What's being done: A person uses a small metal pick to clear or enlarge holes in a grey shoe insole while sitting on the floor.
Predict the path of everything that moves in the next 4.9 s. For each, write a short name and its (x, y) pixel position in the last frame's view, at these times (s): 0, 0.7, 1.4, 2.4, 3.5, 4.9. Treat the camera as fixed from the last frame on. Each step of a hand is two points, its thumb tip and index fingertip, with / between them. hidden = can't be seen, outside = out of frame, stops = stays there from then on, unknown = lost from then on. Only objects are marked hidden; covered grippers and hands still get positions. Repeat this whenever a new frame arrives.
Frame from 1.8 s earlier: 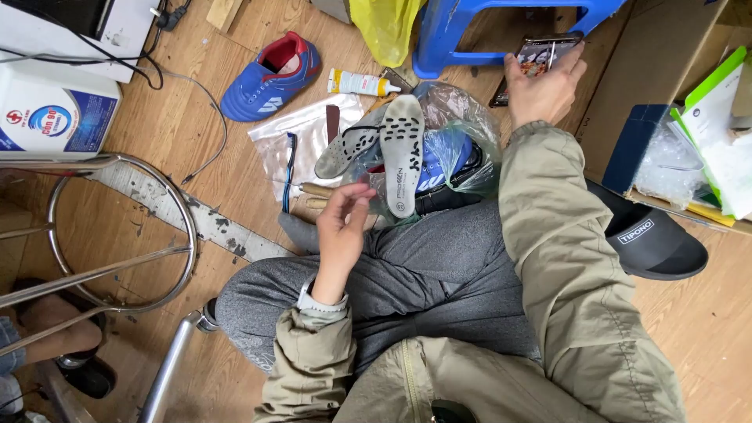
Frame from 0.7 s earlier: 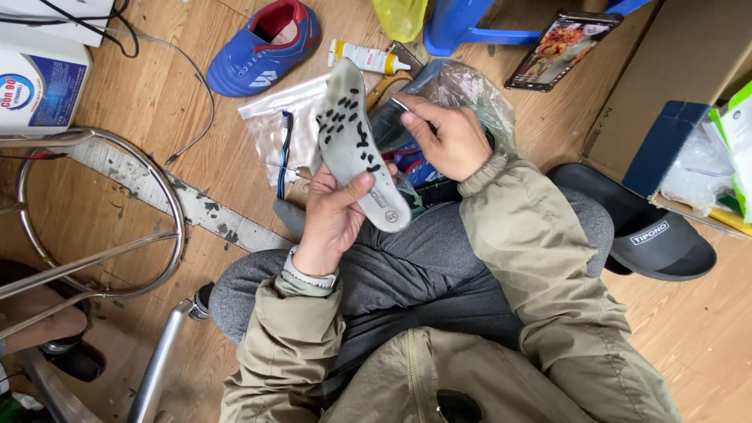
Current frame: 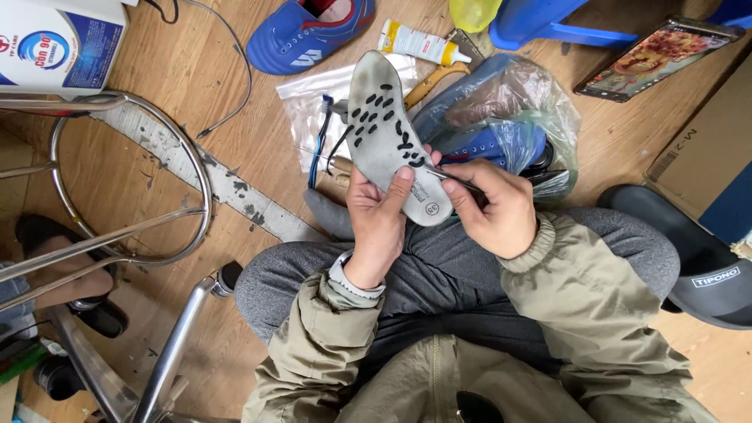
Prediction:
grey insole threaded with black lace: (388, 141) (404, 153) (417, 162) (399, 169) (402, 170) (411, 172)
left hand: (410, 165)/(397, 145) (414, 168)/(404, 152) (418, 177)/(407, 142) (405, 178)/(400, 149) (414, 183)/(409, 160) (420, 176)/(410, 156)
right hand: (448, 182)/(443, 172) (450, 182)/(440, 177) (465, 189)/(451, 198) (458, 184)/(448, 174) (448, 182)/(445, 166) (453, 182)/(442, 166)

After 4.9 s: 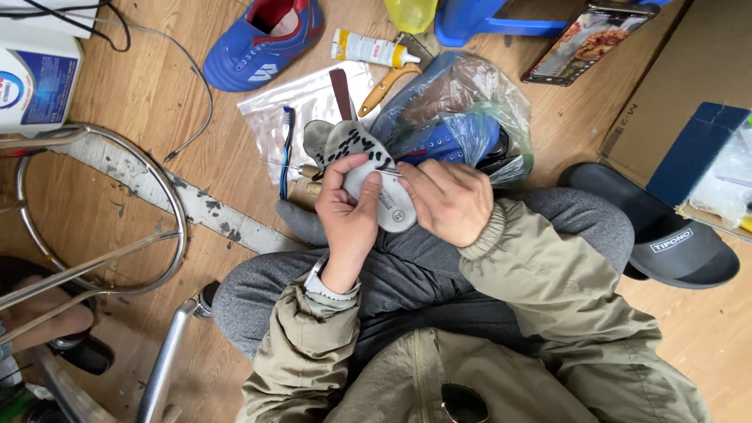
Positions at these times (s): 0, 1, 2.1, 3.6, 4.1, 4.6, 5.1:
grey insole threaded with black lace: (367, 170) (378, 185) (339, 186) (351, 199) stops
second grey insole with black lace: (318, 140) (332, 119) (427, 150) stops
small metal pick (tweezers): (391, 172) (420, 176) (373, 168) (384, 185) (382, 192) (379, 189) (384, 182)
left hand: (378, 174)/(366, 155) (370, 195)/(391, 171) (351, 179)/(344, 169) (362, 194)/(367, 176) (365, 194)/(369, 176) (363, 189)/(372, 180) (358, 188)/(363, 179)
right hand: (408, 175)/(397, 161) (402, 179)/(396, 169) (392, 164)/(381, 160) (402, 186)/(398, 176) (395, 189)/(396, 184) (391, 184)/(396, 194) (401, 182)/(396, 182)

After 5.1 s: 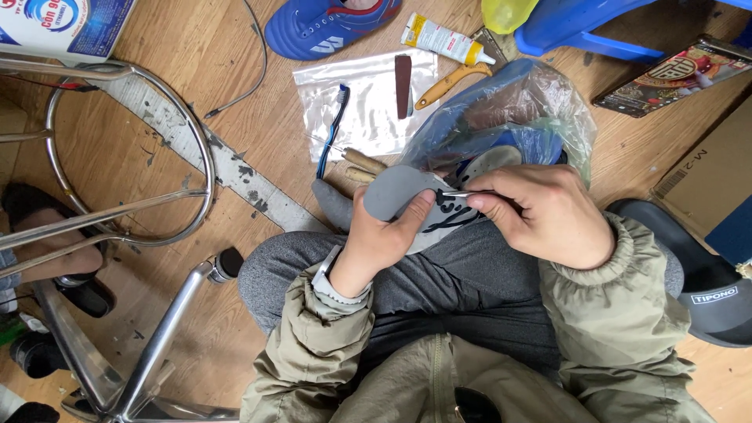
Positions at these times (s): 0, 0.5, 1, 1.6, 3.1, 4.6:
grey insole threaded with black lace: (423, 204) (426, 204) (424, 202) (397, 186) (477, 286) (447, 127)
small metal pick (tweezers): (457, 194) (456, 189) (456, 189) (471, 204) (526, 375) (504, 151)
left hand: (427, 195)/(432, 185) (431, 186)/(436, 193) (433, 191)/(437, 196) (409, 185)/(398, 170) (479, 284)/(476, 247) (470, 156)/(469, 157)
right hand: (476, 197)/(470, 196) (474, 191)/(467, 192) (474, 186)/(474, 192) (476, 210)/(472, 205) (533, 359)/(496, 310) (510, 152)/(506, 142)

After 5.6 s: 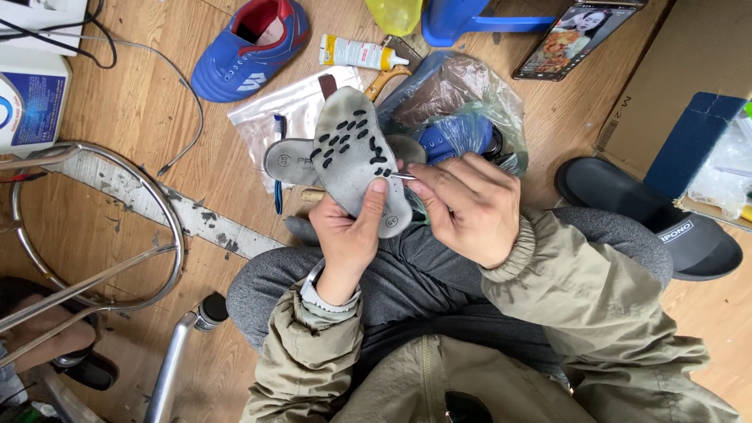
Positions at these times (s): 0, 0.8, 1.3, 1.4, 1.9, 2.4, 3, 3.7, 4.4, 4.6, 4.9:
grey insole threaded with black lace: (356, 159) (336, 166) (343, 165) (348, 165) (351, 164) (351, 163) (349, 165) (352, 164) (362, 167) stops
left hand: (386, 180)/(389, 182) (358, 173)/(363, 163) (378, 174)/(378, 173) (375, 183)/(375, 182) (383, 185)/(381, 185) (379, 183)/(380, 184) (378, 184)/(379, 188) (383, 186)/(383, 187) (380, 167)/(379, 166) stops
right hand: (411, 179)/(401, 168) (426, 180)/(405, 169) (416, 187)/(400, 174) (419, 181)/(404, 174) (414, 184)/(401, 168) (418, 185)/(407, 178) (417, 185)/(407, 177) (415, 192)/(404, 198) (412, 186)/(406, 170) (410, 186)/(410, 168) (412, 182)/(412, 164)

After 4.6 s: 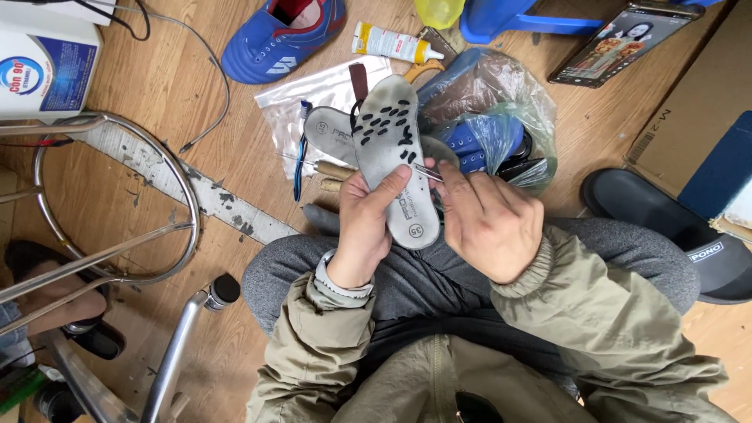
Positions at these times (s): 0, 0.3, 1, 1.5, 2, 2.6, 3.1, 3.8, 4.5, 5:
left hand: (412, 162)/(409, 160) (414, 159)/(411, 158) (417, 175)/(415, 176) (404, 171)/(405, 174) (407, 174)/(407, 176) (406, 173)/(407, 177) (407, 173)/(408, 173) (410, 171)/(411, 174) (410, 176)/(410, 172) (412, 178)/(410, 177)
right hand: (440, 180)/(441, 163) (443, 177)/(444, 159) (450, 185)/(433, 201) (434, 174)/(432, 154) (429, 175)/(426, 155) (430, 176)/(428, 159) (429, 176)/(429, 161) (442, 184)/(428, 192) (447, 176)/(433, 192) (449, 182)/(438, 198)

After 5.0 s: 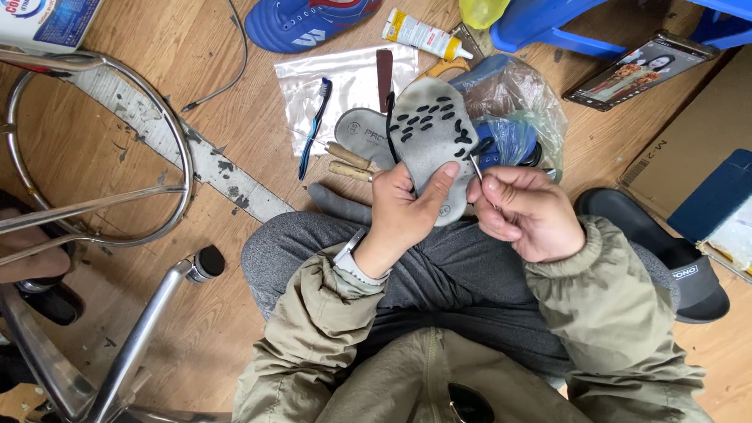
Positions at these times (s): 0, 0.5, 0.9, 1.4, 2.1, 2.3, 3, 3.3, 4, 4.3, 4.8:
grey insole threaded with black lace: (432, 147) (426, 147) (431, 147) (434, 156) (465, 183) (442, 180) (447, 184) (434, 178) (428, 176) (428, 175) (429, 182)
small metal pick (tweezers): (476, 168) (475, 170) (477, 164) (524, 145) (546, 170) (535, 181) (486, 194) (491, 178) (489, 193) (492, 180) (487, 182)
left hand: (453, 170)/(449, 168) (450, 164)/(444, 162) (451, 169)/(447, 170) (451, 165)/(449, 164) (458, 232)/(465, 161) (465, 203)/(468, 167) (444, 183)/(455, 177) (445, 182)/(448, 175) (450, 185)/(452, 170) stops
right hand: (490, 179)/(476, 194) (477, 176)/(480, 163) (488, 174)/(472, 186) (525, 155)/(504, 157) (509, 162)/(504, 167) (501, 166)/(498, 166) (508, 197)/(497, 183) (505, 184)/(493, 181) (515, 198)/(501, 189) (509, 183)/(499, 181) (501, 185)/(492, 185)

